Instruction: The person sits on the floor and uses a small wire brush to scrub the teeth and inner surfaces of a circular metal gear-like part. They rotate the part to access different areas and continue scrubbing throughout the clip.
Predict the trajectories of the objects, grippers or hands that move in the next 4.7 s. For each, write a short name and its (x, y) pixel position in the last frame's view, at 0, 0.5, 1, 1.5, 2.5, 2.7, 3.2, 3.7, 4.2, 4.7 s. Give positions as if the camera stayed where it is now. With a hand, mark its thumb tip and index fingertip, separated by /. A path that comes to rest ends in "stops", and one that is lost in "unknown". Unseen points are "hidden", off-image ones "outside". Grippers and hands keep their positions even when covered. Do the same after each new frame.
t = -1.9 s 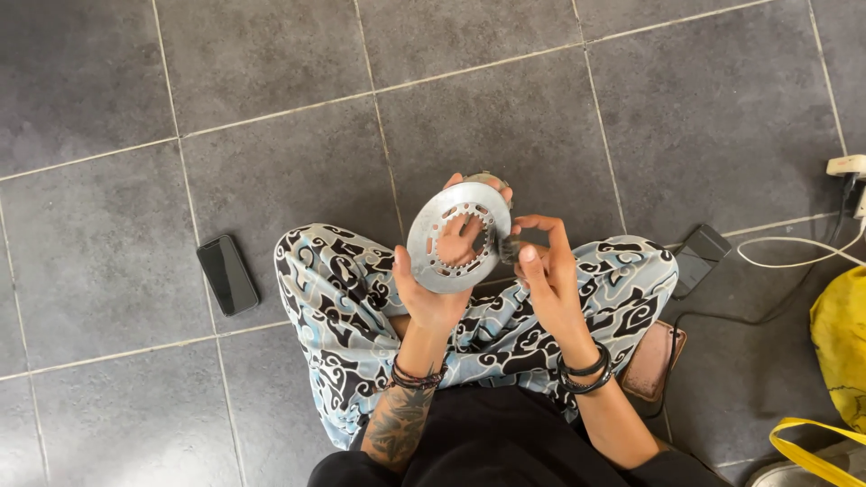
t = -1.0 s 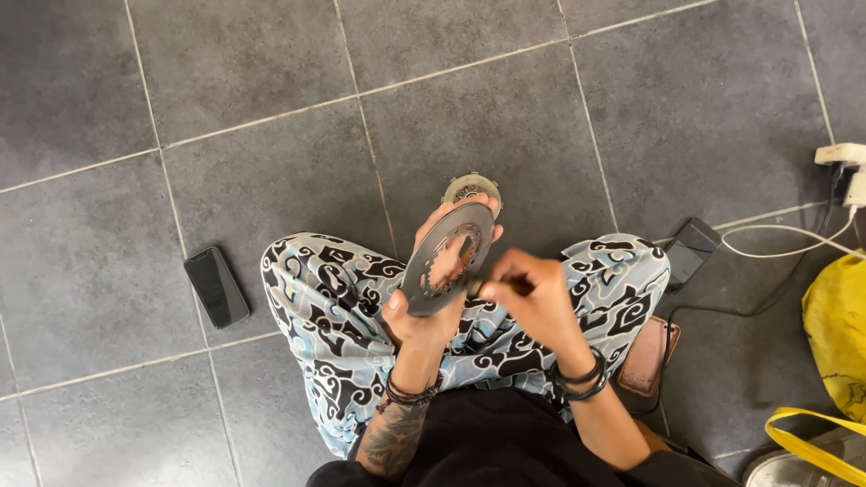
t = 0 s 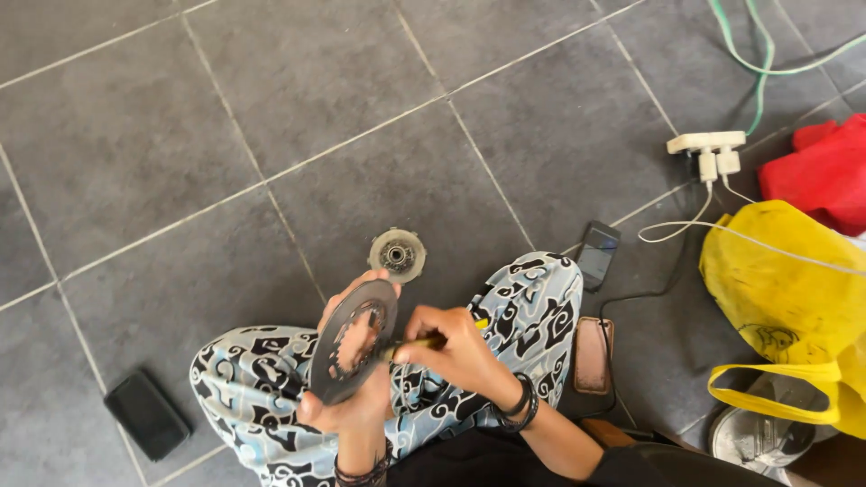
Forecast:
toothed metal ring plate: (353, 341) (353, 344) (348, 334) (363, 326) (376, 344) (382, 342) (391, 345) (406, 344) (396, 354) (391, 363)
small yellow-handled wire brush: (430, 342) (428, 342) (433, 315) (436, 337) (436, 321) (439, 314) (446, 319) (457, 316) stops
left hand: (308, 392)/(371, 298) (308, 397)/(358, 292) (304, 380)/(336, 299) (312, 385)/(343, 282) (349, 416)/(388, 297) (353, 430)/(394, 302) (369, 435)/(408, 310) (385, 426)/(425, 305) (369, 451)/(412, 316) (365, 460)/(409, 326)
right hand: (393, 354)/(415, 351) (390, 356)/(414, 357) (401, 317)/(426, 328) (395, 351)/(417, 353) (422, 313)/(434, 343) (427, 309)/(438, 336) (436, 312)/(448, 338) (451, 317)/(447, 332) (446, 323)/(452, 327) (441, 327)/(448, 325)

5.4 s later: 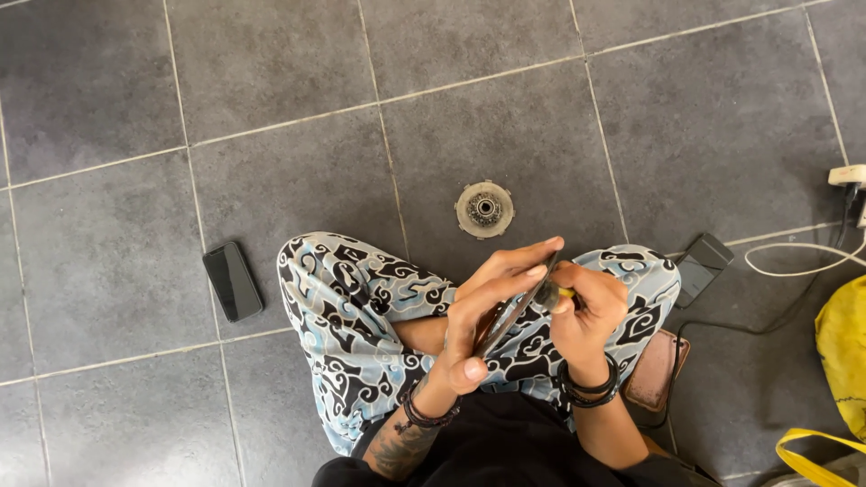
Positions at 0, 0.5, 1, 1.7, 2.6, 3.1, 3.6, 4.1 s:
toothed metal ring plate: (516, 304) (515, 287) (514, 281) (480, 272) (493, 266) (505, 266) (500, 272) (495, 274)
small yellow-handled wire brush: (566, 295) (545, 310) (561, 269) (527, 268) (533, 291) (555, 260) (545, 279) (559, 257)
left hand: (475, 380)/(543, 272) (489, 347)/(543, 247) (493, 338)/(538, 237) (451, 330)/(498, 221) (492, 304)/(516, 212) (465, 313)/(526, 225) (462, 315)/(522, 232) (446, 329)/(516, 243)
right hand: (562, 306)/(547, 298) (527, 326)/(533, 309) (554, 270)/(548, 276) (516, 276)/(517, 273) (521, 299)/(531, 304) (542, 256)/(542, 272) (528, 274)/(532, 290) (549, 246)/(543, 269)

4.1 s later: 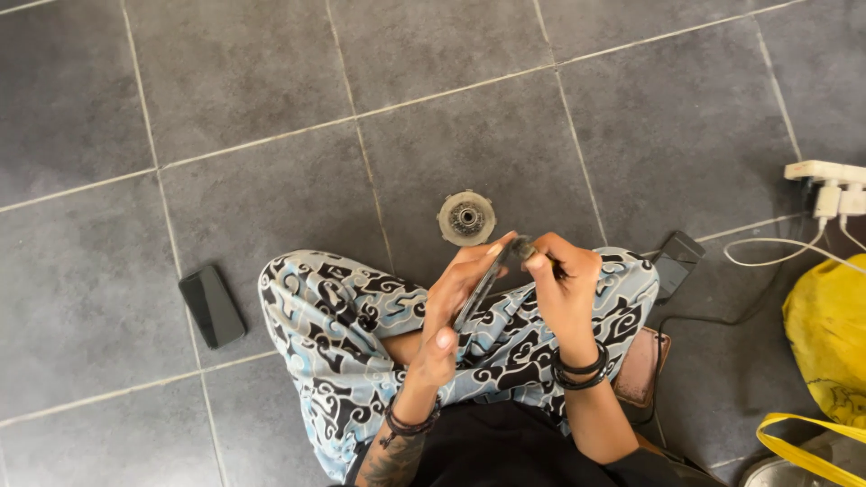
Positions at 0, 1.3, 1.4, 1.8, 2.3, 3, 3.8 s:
toothed metal ring plate: (484, 284) (442, 274) (449, 274) (459, 272) (444, 264) (464, 269) (441, 266)
small yellow-handled wire brush: (544, 262) (508, 292) (523, 276) (522, 275) (514, 294) (492, 313) (478, 320)
left hand: (439, 342)/(502, 251) (384, 309)/(427, 228) (389, 311)/(436, 227) (407, 306)/(457, 216) (403, 288)/(433, 201) (439, 292)/(469, 215) (396, 270)/(445, 209)
right hand: (534, 252)/(528, 274) (484, 285)/(492, 296) (503, 270)/(508, 284) (504, 266)/(513, 283) (479, 296)/(493, 292) (468, 316)/(479, 318) (456, 325)/(468, 322)

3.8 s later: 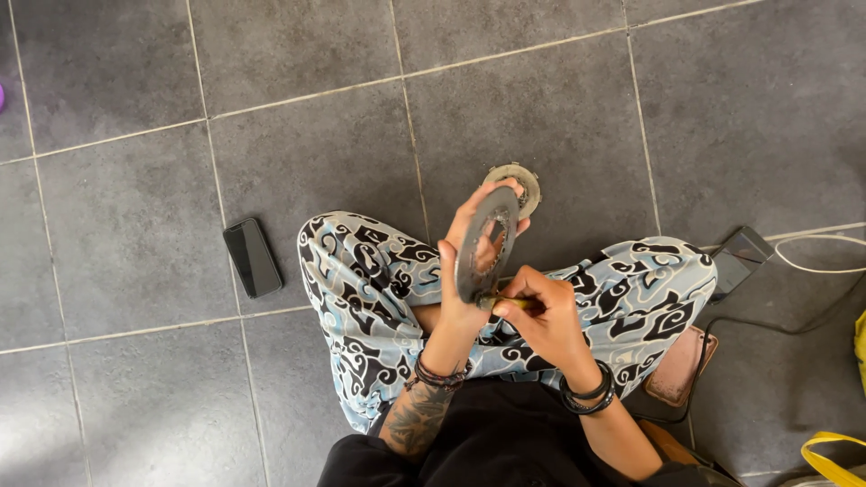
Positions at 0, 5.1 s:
toothed metal ring plate: (486, 245) (514, 240)
small yellow-handled wire brush: (517, 303) (574, 270)
right hand: (493, 306)/(505, 304) (546, 251)/(557, 250)

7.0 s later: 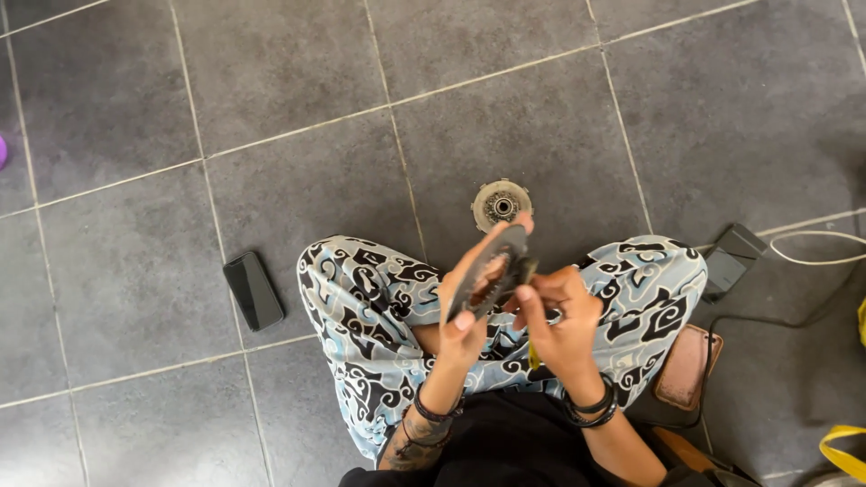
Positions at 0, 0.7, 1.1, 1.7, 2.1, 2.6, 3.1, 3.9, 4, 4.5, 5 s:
toothed metal ring plate: (487, 275) (478, 274) (486, 266) (489, 271) (478, 268) (480, 267) (475, 268) (494, 272) (492, 266) (508, 269) (508, 269)
small yellow-handled wire brush: (528, 308) (517, 303) (519, 299) (531, 282) (514, 295) (517, 296) (510, 297) (539, 271) (529, 282) (535, 274) (528, 293)
left hand: (465, 324)/(501, 228) (454, 306)/(490, 220) (467, 295)/(503, 217) (464, 297)/(501, 226) (457, 297)/(494, 226) (458, 297)/(498, 223) (453, 293)/(490, 220) (477, 298)/(509, 229) (474, 294)/(509, 216) (457, 309)/(535, 239) (475, 298)/(538, 233)
right hand: (523, 286)/(530, 286) (513, 284)/(519, 285) (516, 283)/(521, 283) (524, 270)/(529, 270) (507, 282)/(513, 284) (510, 281)/(515, 281) (502, 284)/(508, 285) (532, 259)/(538, 260) (521, 267)/(527, 268) (524, 266)/(528, 269) (516, 280)/(520, 281)

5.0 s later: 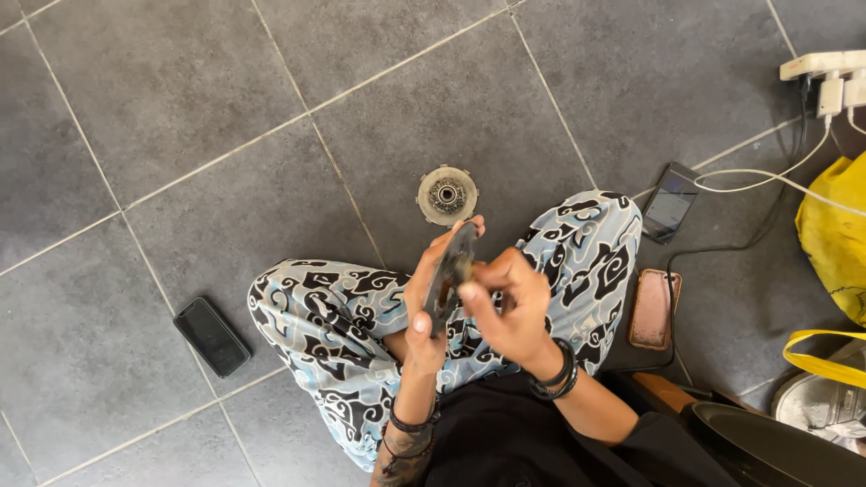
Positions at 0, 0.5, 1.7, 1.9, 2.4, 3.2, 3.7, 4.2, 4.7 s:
toothed metal ring plate: (449, 280) (450, 279) (446, 281) (449, 283) (426, 281) (392, 270) (386, 275) (390, 279) (412, 286)
small yellow-handled wire brush: (480, 292) (477, 296) (465, 317) (469, 311) (446, 324) (447, 317) (457, 292) (463, 293) (479, 254)
left hand: (418, 322)/(474, 232) (420, 321)/(473, 233) (419, 315)/(457, 233) (424, 313)/(459, 232) (391, 304)/(409, 211) (352, 292)/(364, 217) (337, 298)/(355, 220) (335, 301)/(366, 225) (366, 305)/(401, 228)
right hand: (465, 282)/(471, 281) (462, 290)/(470, 289) (448, 315)/(459, 309) (450, 309)/(465, 307) (429, 324)/(445, 318) (431, 322)/(441, 316) (440, 297)/(456, 296) (445, 298)/(459, 296) (462, 255)/(471, 253)

